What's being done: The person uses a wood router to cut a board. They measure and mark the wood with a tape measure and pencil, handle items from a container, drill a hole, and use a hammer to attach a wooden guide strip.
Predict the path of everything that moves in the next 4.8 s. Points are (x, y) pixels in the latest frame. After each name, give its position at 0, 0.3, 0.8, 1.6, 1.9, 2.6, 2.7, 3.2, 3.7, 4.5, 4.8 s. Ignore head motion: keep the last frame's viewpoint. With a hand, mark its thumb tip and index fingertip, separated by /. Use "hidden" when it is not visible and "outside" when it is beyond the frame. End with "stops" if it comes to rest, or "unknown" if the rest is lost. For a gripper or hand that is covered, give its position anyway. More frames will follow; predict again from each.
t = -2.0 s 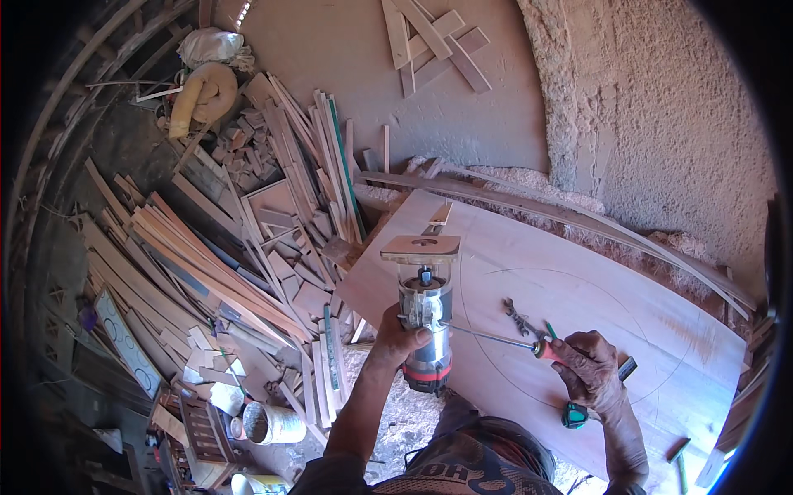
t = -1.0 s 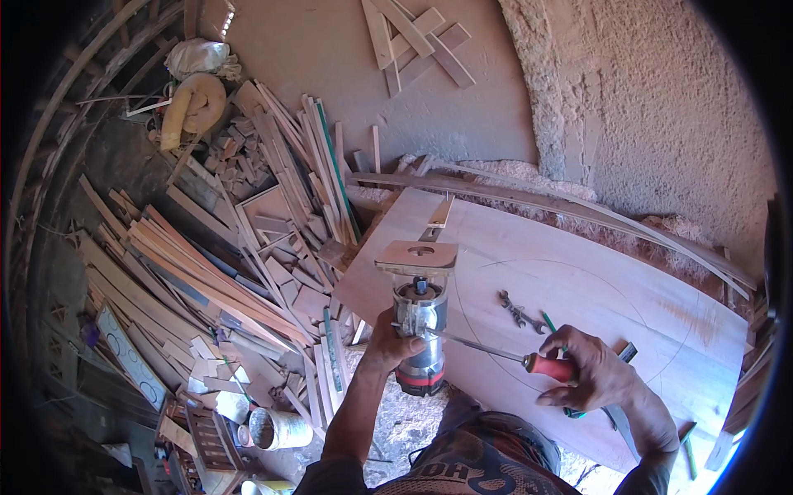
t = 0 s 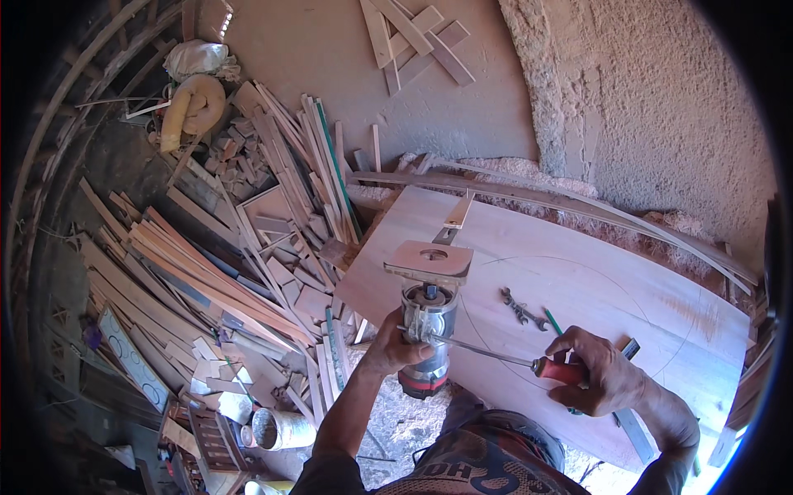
silver and red trim router with wooden guide arm: (426, 332) (426, 338) (429, 334) (432, 317) (438, 325) (433, 321) (435, 320) (432, 319) (432, 317) (435, 301) (446, 303)
red-handled screwdriver: (540, 366) (545, 368) (546, 377) (535, 371) (537, 366) (522, 362) (524, 364) (521, 364) (524, 368) (599, 303) (627, 316)
left hand: (433, 350)/(439, 308) (435, 362)/(433, 302) (440, 355)/(439, 304) (450, 340)/(435, 282) (454, 346)/(439, 286) (446, 344)/(433, 284) (448, 345)/(436, 286) (448, 342)/(435, 283) (448, 341)/(436, 285) (447, 315)/(424, 280) (459, 315)/(438, 289)
right hand: (557, 381)/(550, 359) (563, 378)/(544, 369) (555, 395)/(545, 373) (548, 384)/(532, 365) (553, 379)/(533, 366) (547, 383)/(521, 361) (545, 385)/(522, 362) (539, 387)/(518, 364) (537, 387)/(516, 366) (602, 321)/(603, 311) (630, 327)/(631, 320)

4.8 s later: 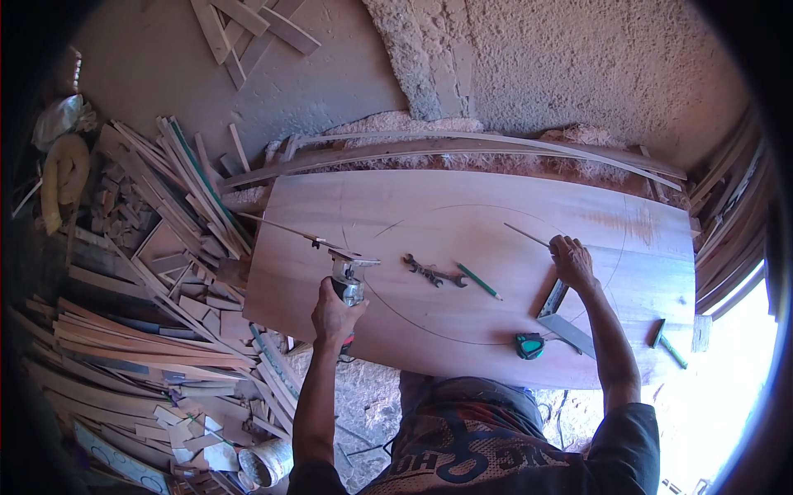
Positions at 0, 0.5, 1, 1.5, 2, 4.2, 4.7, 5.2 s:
red-handled screwdriver: (549, 245) (563, 247) stops
green pencil: (480, 281) (480, 281) (480, 281) (490, 294) (503, 294) (496, 190) (497, 189) (503, 185)
green and black tape measure: (529, 345) (529, 345) (529, 345) (529, 345) (529, 345) (472, 399) (472, 399) (465, 400)
left hand: (366, 302)/(334, 283) (367, 294)/(337, 277) (370, 299)/(340, 277) (394, 330)/(369, 306) (444, 350)/(438, 333) (471, 388)/(470, 390) stops
right hand: (556, 255)/(555, 248) (543, 264)/(539, 248) (496, 291)/(486, 274) (504, 301)/(496, 288) (515, 310)/(509, 296) (495, 204)/(496, 207) (493, 204)/(494, 206) (494, 193)/(493, 203)

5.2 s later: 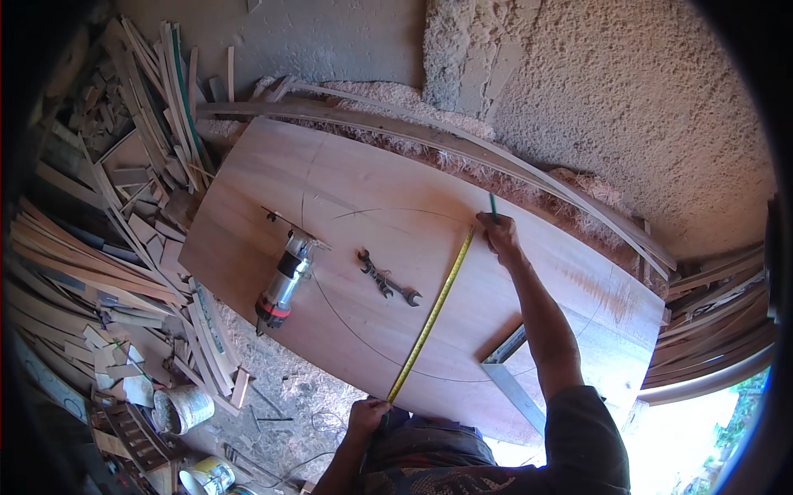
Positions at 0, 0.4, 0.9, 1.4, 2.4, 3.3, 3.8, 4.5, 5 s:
green pencil: (494, 209) (500, 223) (493, 223) (492, 224) (500, 284) (592, 334) (596, 347) (583, 372) (583, 372)
green and black tape measure: (383, 415) (381, 415) (381, 416) (382, 415) (386, 415) (571, 325) (580, 343) (583, 351) (583, 351)
left hand: (387, 405)/(390, 408) (386, 406)/(388, 409) (386, 405)/(389, 409) (387, 404)/(389, 407) (392, 399)/(392, 400) (348, 357)/(348, 348) (287, 326)/(253, 303) (302, 306)/(282, 273) (286, 324)/(269, 279)
right hand: (481, 213)/(476, 222) (481, 217)/(474, 228) (468, 234)/(471, 233) (469, 235)/(471, 235) (485, 268)/(471, 280) (584, 330)/(574, 331) (590, 339)/(584, 340) (470, 336)/(484, 317) (316, 325)/(285, 300)

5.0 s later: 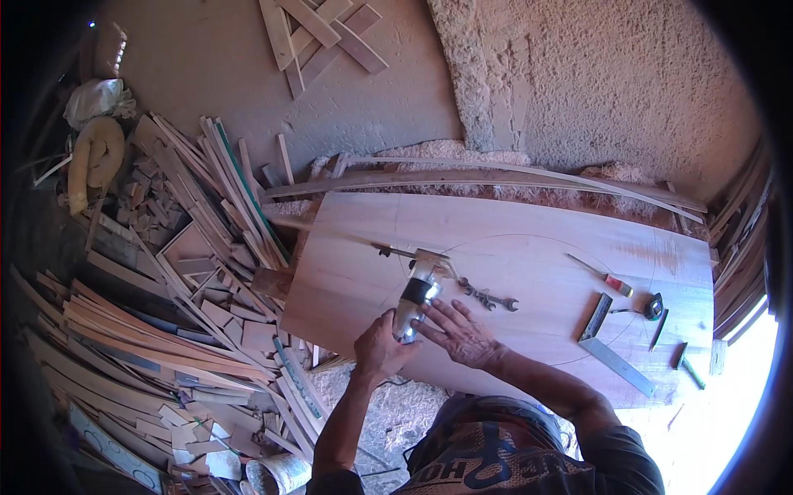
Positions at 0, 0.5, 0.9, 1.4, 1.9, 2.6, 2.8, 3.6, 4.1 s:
silver and red trim router with wooden guide arm: (413, 304) (446, 343) (514, 297) (524, 246) (530, 221) (522, 224) (525, 222) (532, 227) (511, 234)
left hand: (418, 344)/(395, 312) (430, 359)/(415, 321) (436, 339)/(428, 296) (495, 335)/(480, 323) (499, 347)/(490, 336) (494, 375)/(482, 364) (503, 373)/(493, 364) (522, 267)/(501, 245) (517, 251)/(490, 235)
right hand: (443, 339)/(417, 323) (439, 340)/(421, 329) (502, 326)/(495, 280) (532, 278)/(514, 227) (533, 246)/(515, 212) (526, 247)/(501, 214) (530, 245)/(505, 215) (539, 312)/(548, 283) (540, 354)/(537, 329)

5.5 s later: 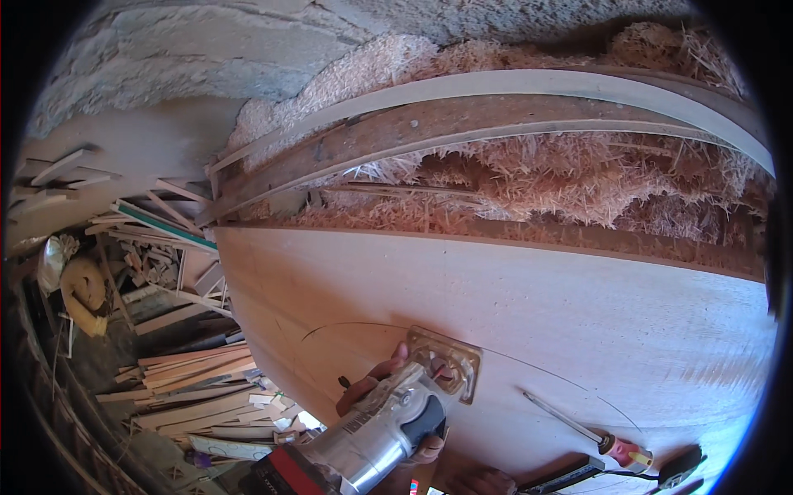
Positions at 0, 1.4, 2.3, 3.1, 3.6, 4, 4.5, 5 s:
silver and red trim router with wooden guide arm: (369, 436) (370, 427) (375, 403) (443, 310) (390, 394) (382, 415) (381, 406) (386, 410)
left hand: (451, 440)/(372, 374) (456, 437)/(371, 375) (405, 406)/(427, 370) (441, 474)/(430, 464) (442, 471)/(445, 458) (444, 477)/(452, 475) (446, 468)/(453, 466) (453, 464)/(458, 459)
right hand: (465, 491)/(454, 482) outside/(451, 484) (464, 482)/(452, 473) (469, 451)/(467, 443) (469, 473)/(456, 461) (469, 474)/(465, 460) (467, 480)/(470, 465) (455, 467)/(465, 451)

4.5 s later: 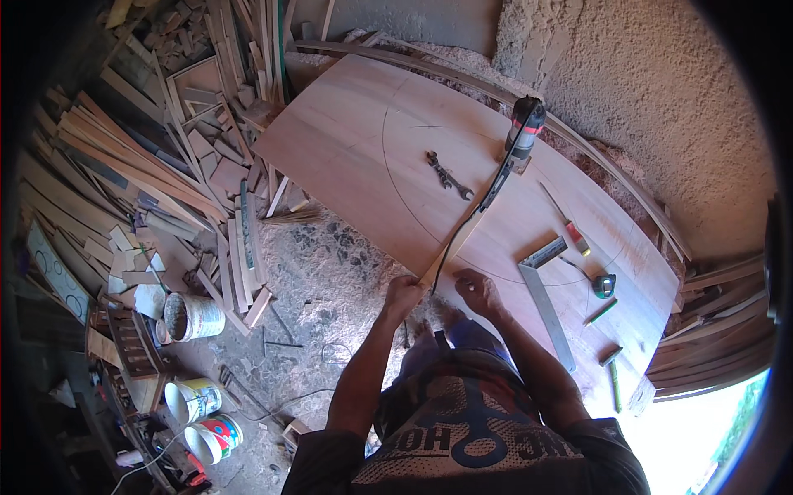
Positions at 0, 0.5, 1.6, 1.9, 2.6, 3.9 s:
right hand: (455, 284)/(455, 276) (439, 278)/(444, 274) (417, 301)/(415, 301) (416, 302)/(416, 302) (422, 301)/(423, 297) (422, 303)/(416, 292)

